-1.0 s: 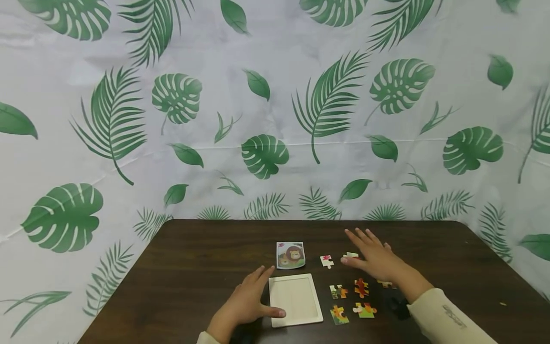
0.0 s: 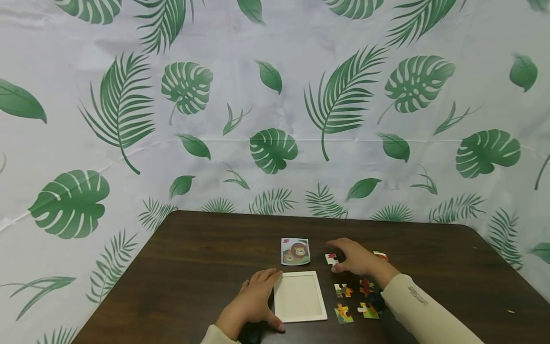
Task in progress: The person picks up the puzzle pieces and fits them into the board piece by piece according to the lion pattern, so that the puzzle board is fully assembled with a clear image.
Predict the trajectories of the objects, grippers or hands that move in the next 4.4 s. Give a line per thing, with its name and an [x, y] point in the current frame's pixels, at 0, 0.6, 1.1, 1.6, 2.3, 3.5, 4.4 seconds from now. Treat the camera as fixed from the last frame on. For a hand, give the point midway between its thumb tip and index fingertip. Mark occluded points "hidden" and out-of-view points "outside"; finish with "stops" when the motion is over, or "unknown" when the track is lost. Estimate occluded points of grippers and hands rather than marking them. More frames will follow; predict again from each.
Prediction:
white puzzle piece with pink flower: [332, 259] [332, 258] [331, 261] [296, 278] [283, 282] stops
right hand: [331, 256] [333, 261] [332, 260] [298, 272] [287, 278] [286, 279] [302, 264]

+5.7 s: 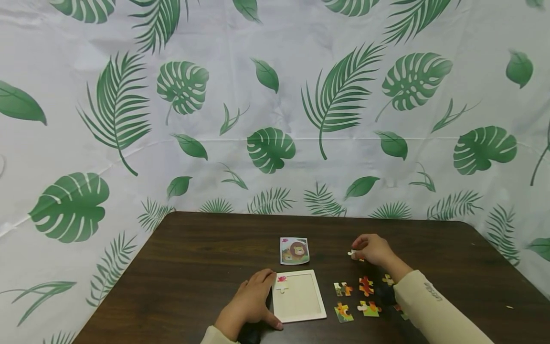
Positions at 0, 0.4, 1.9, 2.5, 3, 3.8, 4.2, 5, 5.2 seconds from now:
white puzzle piece with brown mane patch: [356, 254] [356, 254] [352, 253] [334, 253] [323, 256] [302, 267] [295, 277] stops
right hand: [356, 252] [357, 253] [355, 250] [337, 250] [326, 252] [305, 264] [298, 271] [295, 275] [295, 275]

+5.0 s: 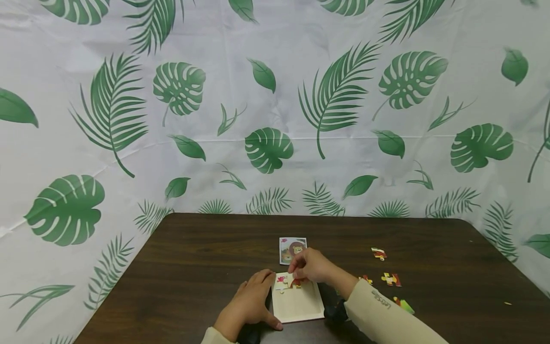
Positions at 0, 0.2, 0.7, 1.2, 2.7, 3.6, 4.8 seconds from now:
right hand: [294, 275] [294, 275] [294, 276] [295, 274] [297, 272] [293, 268] [337, 242]

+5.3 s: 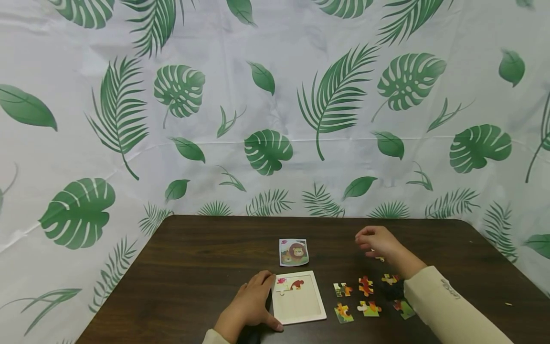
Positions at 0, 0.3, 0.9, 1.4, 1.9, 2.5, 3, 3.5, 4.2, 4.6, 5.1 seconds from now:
puzzle piece with red-brown mane and yellow tab: [379, 256] [379, 256] [378, 254] [378, 254] [375, 256] [363, 255] [335, 255] [322, 262] [312, 270] [307, 279] [306, 282]
right hand: [358, 239] [366, 241] [375, 248] [380, 253] [380, 257] [365, 252] [336, 252] [322, 258] [312, 264] [307, 271] [307, 276]

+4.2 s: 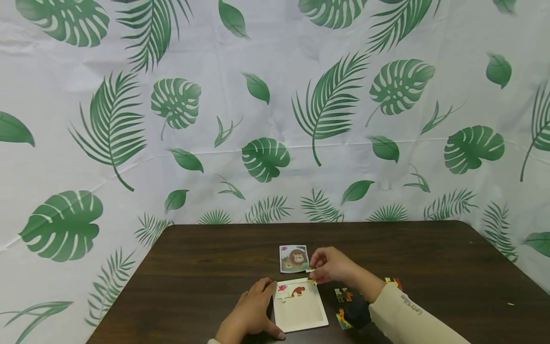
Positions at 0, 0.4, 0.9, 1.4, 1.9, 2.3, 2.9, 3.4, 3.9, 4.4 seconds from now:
puzzle piece with red-brown mane and yellow tab: [312, 276] [308, 286] stops
right hand: [312, 270] [308, 277] [307, 282] [308, 283] [308, 283] [309, 285] [308, 285] [313, 279] [337, 285] [347, 294]

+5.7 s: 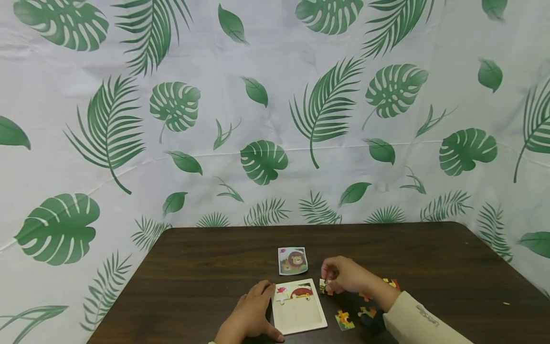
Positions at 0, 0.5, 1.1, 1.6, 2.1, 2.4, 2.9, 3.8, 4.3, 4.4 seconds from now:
green, white and orange puzzle piece: [327, 286] [309, 290] [296, 296] [290, 299] [286, 303] stops
right hand: [327, 284] [310, 286] [297, 291] [291, 293] [288, 296] stops

